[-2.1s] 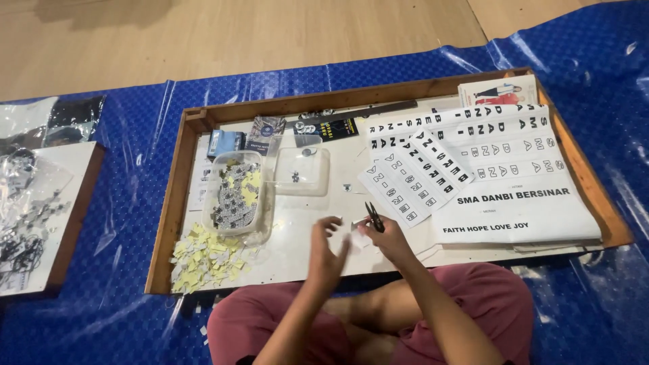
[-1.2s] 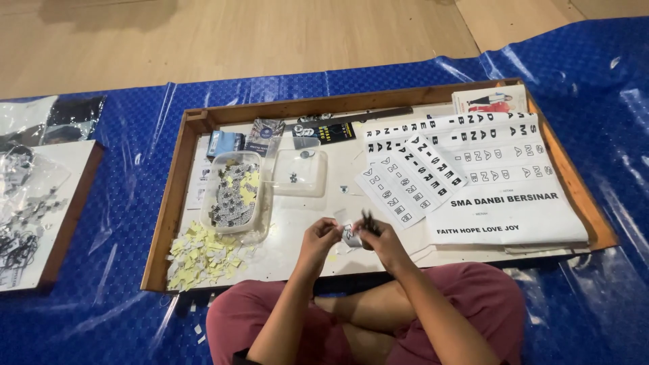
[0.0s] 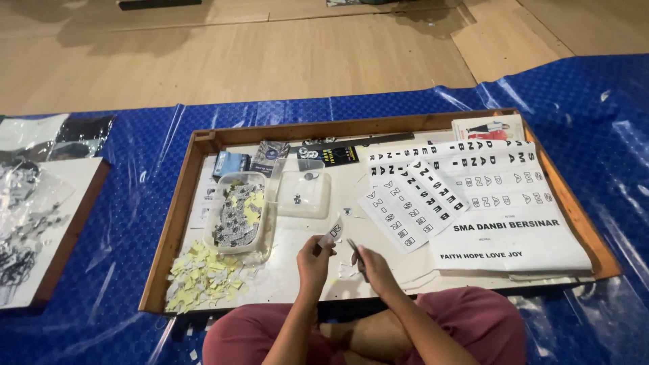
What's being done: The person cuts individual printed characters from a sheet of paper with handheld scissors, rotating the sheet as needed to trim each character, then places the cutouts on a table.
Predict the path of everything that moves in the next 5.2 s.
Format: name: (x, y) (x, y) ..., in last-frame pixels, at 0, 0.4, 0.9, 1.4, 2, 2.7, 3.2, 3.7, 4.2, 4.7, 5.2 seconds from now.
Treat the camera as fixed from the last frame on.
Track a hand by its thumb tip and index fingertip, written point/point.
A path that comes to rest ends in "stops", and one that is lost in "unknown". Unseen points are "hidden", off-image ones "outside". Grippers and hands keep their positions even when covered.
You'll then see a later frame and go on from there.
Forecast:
small black thread snips: (358, 259) (350, 258) (350, 260) (348, 257) (390, 238) (376, 243) (361, 252) (371, 247) (345, 256) stops
paper slip with outlined letter R: (335, 232) (348, 240) (349, 241) (353, 241) (355, 237) (357, 245) (339, 263) (339, 251) (331, 244) (340, 247) (342, 248)
left hand: (330, 242)/(331, 241) (341, 249)/(342, 252) (342, 252)/(342, 254) (346, 255)/(346, 257) (349, 246)/(337, 236) (353, 248)/(353, 247) (338, 263)/(334, 258) (336, 255)/(332, 252) (327, 248)/(328, 250) (336, 251)/(336, 254) (337, 251)/(337, 254)
right hand: (361, 245)/(352, 262) (352, 250)/(350, 266) (350, 251)/(351, 269) (350, 251)/(352, 269) (394, 232)/(383, 244) (371, 236)/(369, 247) (349, 256)/(354, 261) (360, 248)/(358, 253) (350, 254)/(346, 272) (352, 251)/(348, 270) (353, 251)/(352, 270)

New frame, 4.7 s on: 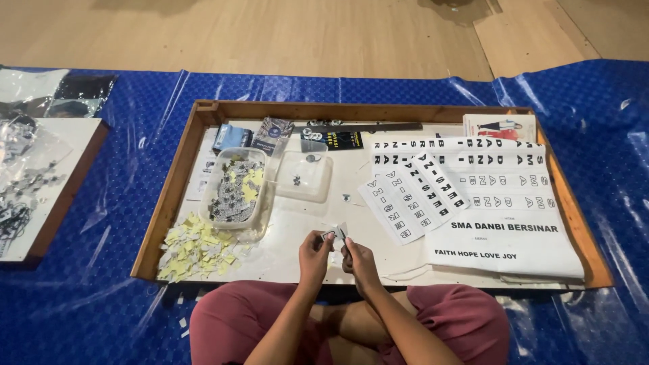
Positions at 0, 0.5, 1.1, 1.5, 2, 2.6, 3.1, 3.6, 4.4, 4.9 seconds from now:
small black thread snips: (344, 239) (344, 239) (352, 243) (346, 246) (348, 239) (350, 239) (358, 235) (363, 235) (357, 236) (343, 244)
left hand: (332, 235)/(332, 238) (333, 236)/(333, 238) (335, 237)/(335, 240) (331, 235)/(332, 238) (337, 239)/(338, 242) (337, 240)/(337, 241) (338, 237)/(339, 242) (343, 246)/(340, 248) (338, 242)/(337, 243) (333, 241)/(331, 242)
right hand: (347, 237)/(342, 255) (348, 237)/(345, 255) (353, 234)/(350, 251) (346, 236)/(343, 256) (351, 235)/(350, 253) (351, 235)/(351, 252) (348, 240)/(348, 241) (354, 237)/(352, 240) (348, 240)/(348, 242) (349, 238)/(342, 256)

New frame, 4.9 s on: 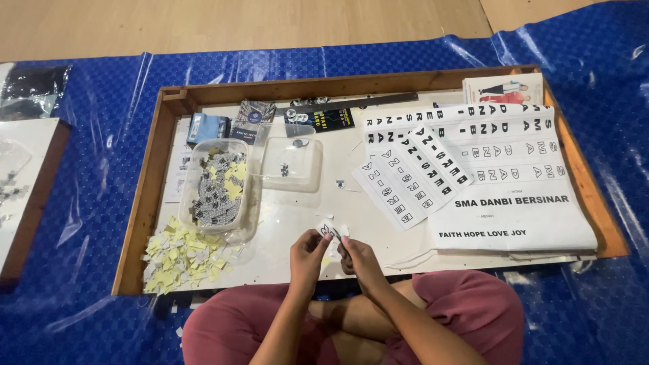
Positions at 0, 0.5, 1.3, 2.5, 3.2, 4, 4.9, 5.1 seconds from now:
right hand: (346, 234)/(340, 254) (343, 235)/(343, 256) (344, 236)/(346, 255) (341, 232)/(348, 252) (347, 231)/(346, 251) (342, 228)/(347, 248) (337, 239)/(353, 254) (336, 241)/(353, 255)

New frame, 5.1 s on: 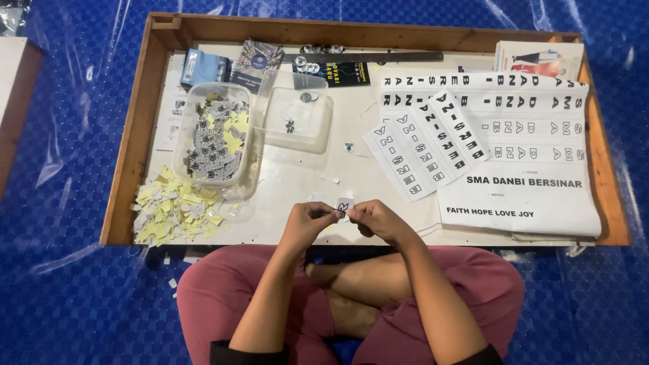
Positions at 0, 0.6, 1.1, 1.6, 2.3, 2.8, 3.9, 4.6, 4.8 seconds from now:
small black thread snips: (346, 211) (345, 211) (344, 207) (345, 205) (350, 206) (348, 204) (368, 195) (360, 198) (360, 198)
right hand: (345, 210)/(361, 226) (345, 208)/(357, 225) (344, 201)/(356, 222) (347, 197)/(358, 217) (354, 198)/(352, 218) (354, 198)/(353, 218) (370, 188)/(360, 206) (350, 203)/(350, 205) (361, 196)/(354, 211)

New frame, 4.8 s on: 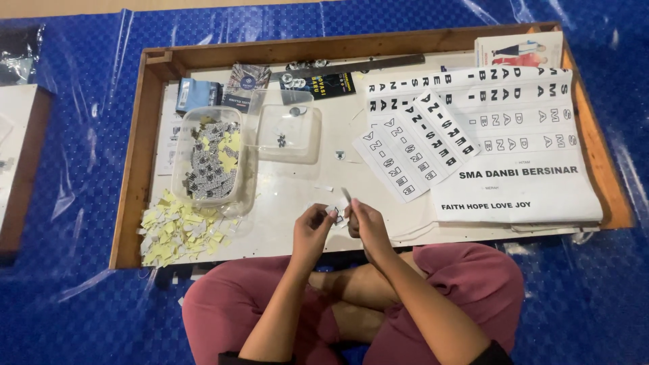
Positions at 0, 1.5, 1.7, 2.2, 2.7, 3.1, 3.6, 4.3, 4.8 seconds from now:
small black thread snips: (350, 203) (339, 212) (340, 210) (353, 205) (357, 200) (342, 210) (338, 213) stops
right hand: (350, 201)/(345, 217) (344, 205)/(346, 228) (347, 203)/(349, 225) (343, 209)/(344, 212) (348, 207)/(345, 208) (347, 203)/(343, 225) (341, 208)/(344, 232) (337, 210)/(348, 233) (338, 210)/(350, 232)

